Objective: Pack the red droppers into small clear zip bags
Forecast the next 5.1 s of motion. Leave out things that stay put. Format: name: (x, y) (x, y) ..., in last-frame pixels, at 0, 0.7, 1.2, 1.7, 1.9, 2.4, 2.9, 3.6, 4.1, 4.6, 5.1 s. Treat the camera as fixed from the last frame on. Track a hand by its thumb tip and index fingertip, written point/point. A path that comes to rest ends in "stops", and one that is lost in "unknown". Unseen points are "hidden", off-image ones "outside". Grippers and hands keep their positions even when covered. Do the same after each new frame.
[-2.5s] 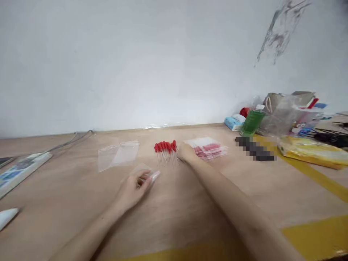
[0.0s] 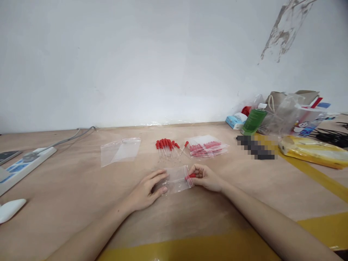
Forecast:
red bulb dropper: (185, 178) (177, 181) (177, 181) (177, 181) (177, 181) (176, 182) (177, 186) stops
red bulb dropper: (183, 149) (183, 149) (194, 155) (206, 162) (200, 164) (181, 175) (178, 182) (181, 181) (180, 185) (177, 185) (177, 184)
left hand: (165, 189)/(170, 176) (164, 190)/(162, 190) (163, 191)/(172, 185) (164, 190)/(171, 183) (164, 191)/(171, 179) (164, 191)/(169, 175) (165, 191)/(170, 175) (165, 192)/(170, 176) (165, 193)/(170, 176) (165, 194)/(170, 176) (165, 195)/(172, 182)
right hand: (189, 183)/(191, 177) (192, 152)/(191, 153) unknown

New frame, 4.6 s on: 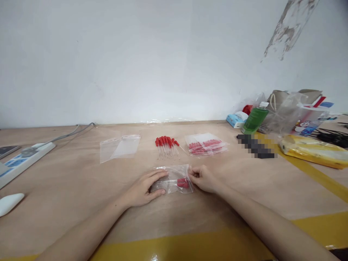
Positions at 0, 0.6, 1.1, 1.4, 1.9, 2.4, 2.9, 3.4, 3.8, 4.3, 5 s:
red bulb dropper: (180, 147) (180, 147) (195, 155) (204, 160) (190, 166) (176, 177) (176, 176) (176, 176) (176, 176) (176, 176) hidden
red bulb dropper: hidden hidden hidden hidden hidden hidden (175, 146) (175, 146) (181, 142) (204, 160) (176, 172)
right hand: (187, 176)/(194, 183) (189, 155)/(187, 156) unknown

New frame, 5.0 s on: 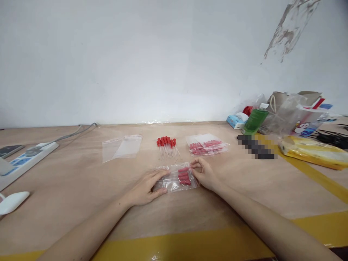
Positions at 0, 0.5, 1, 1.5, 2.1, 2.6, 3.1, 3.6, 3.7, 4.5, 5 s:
small clear zip bag: (177, 178) (177, 177) (177, 176) (178, 177) (178, 178) (178, 178) (178, 178) (179, 179) (180, 180) (191, 143) (191, 143)
red bulb dropper: hidden (175, 146) (177, 144) (191, 139) (207, 162) (195, 167) (179, 173) (178, 174) (179, 176) hidden hidden
right hand: (190, 170)/(191, 166) (183, 152)/(182, 150) (177, 148)/(178, 144) (197, 145)/(195, 144) (204, 159)/(214, 151) (200, 160)/(204, 159) (191, 169)/(190, 169) (189, 170)/(193, 171) (189, 174)/(195, 175) (192, 144)/(197, 147) (185, 150)/(182, 152)

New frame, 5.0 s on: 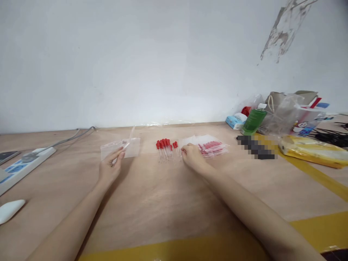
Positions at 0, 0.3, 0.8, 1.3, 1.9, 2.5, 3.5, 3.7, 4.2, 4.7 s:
small clear zip bag: (125, 145) (167, 178) (180, 182) (183, 183) stops
red bulb dropper: (178, 149) (177, 149) (198, 149) (210, 165) (199, 176) (186, 182) stops
left hand: (123, 153)/(125, 150) (152, 191)/(160, 180) (169, 199)/(176, 181) (167, 190)/(172, 179) (169, 192)/(172, 176) (172, 194)/(176, 180) (169, 193)/(172, 178) (168, 194)/(171, 184) stops
right hand: (185, 152)/(182, 155) (177, 149)/(177, 146) (196, 148)/(198, 135) (211, 162)/(216, 153) (205, 176)/(206, 172) (195, 179)/(192, 182) (196, 184)/(194, 184) (202, 178)/(193, 180) (177, 148)/(175, 147) (176, 145)/(175, 138)

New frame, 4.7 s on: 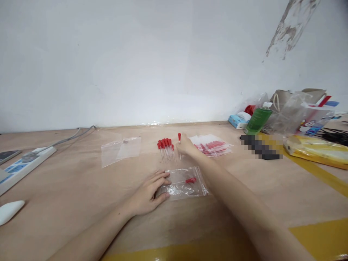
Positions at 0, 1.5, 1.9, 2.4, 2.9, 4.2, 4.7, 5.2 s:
red bulb dropper: (180, 146) (197, 176) (186, 179) stops
red bulb dropper: hidden (173, 152) (173, 152) (173, 152) (177, 153) (221, 157) (207, 166) (196, 176)
left hand: (168, 194)/(172, 185) (170, 194)/(175, 177) (170, 194)/(176, 178) (170, 194)/(177, 184) (170, 195)/(177, 183) (169, 195)/(176, 182) (169, 194)/(176, 182) (169, 195)/(179, 186)
right hand: (177, 145)/(177, 137) (202, 176)/(202, 172) (202, 174)/(201, 170) (178, 159)/(177, 152) (176, 157)/(180, 151) (222, 151)/(223, 146) (209, 161)/(212, 159) (201, 173)/(204, 173)

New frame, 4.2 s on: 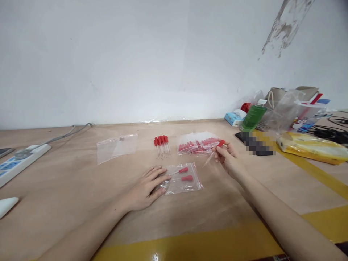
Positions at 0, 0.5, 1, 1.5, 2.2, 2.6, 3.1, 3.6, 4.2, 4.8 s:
red bulb dropper: (214, 153) (201, 162) (190, 171) (179, 176) (175, 171) hidden hidden hidden hidden hidden
red bulb dropper: hidden hidden hidden hidden (173, 145) (173, 145) (205, 151) (205, 160) (194, 170) (179, 179)
left hand: (164, 190)/(171, 178) (164, 189)/(171, 178) (164, 190)/(174, 181) (164, 189)/(175, 183) (163, 189)/(172, 179) (164, 192)/(176, 181) (163, 190)/(174, 182) (164, 192)/(173, 184) (163, 191)/(173, 184) (164, 191)/(175, 187)
right hand: (216, 147)/(218, 142) (203, 156)/(207, 155) (195, 169)/(199, 168) (194, 170)/(192, 162) (191, 155)/(190, 156) (174, 146)/(174, 140) (203, 150)/(210, 136) (206, 154)/(215, 150) (200, 166)/(203, 164) (197, 174)/(192, 172)

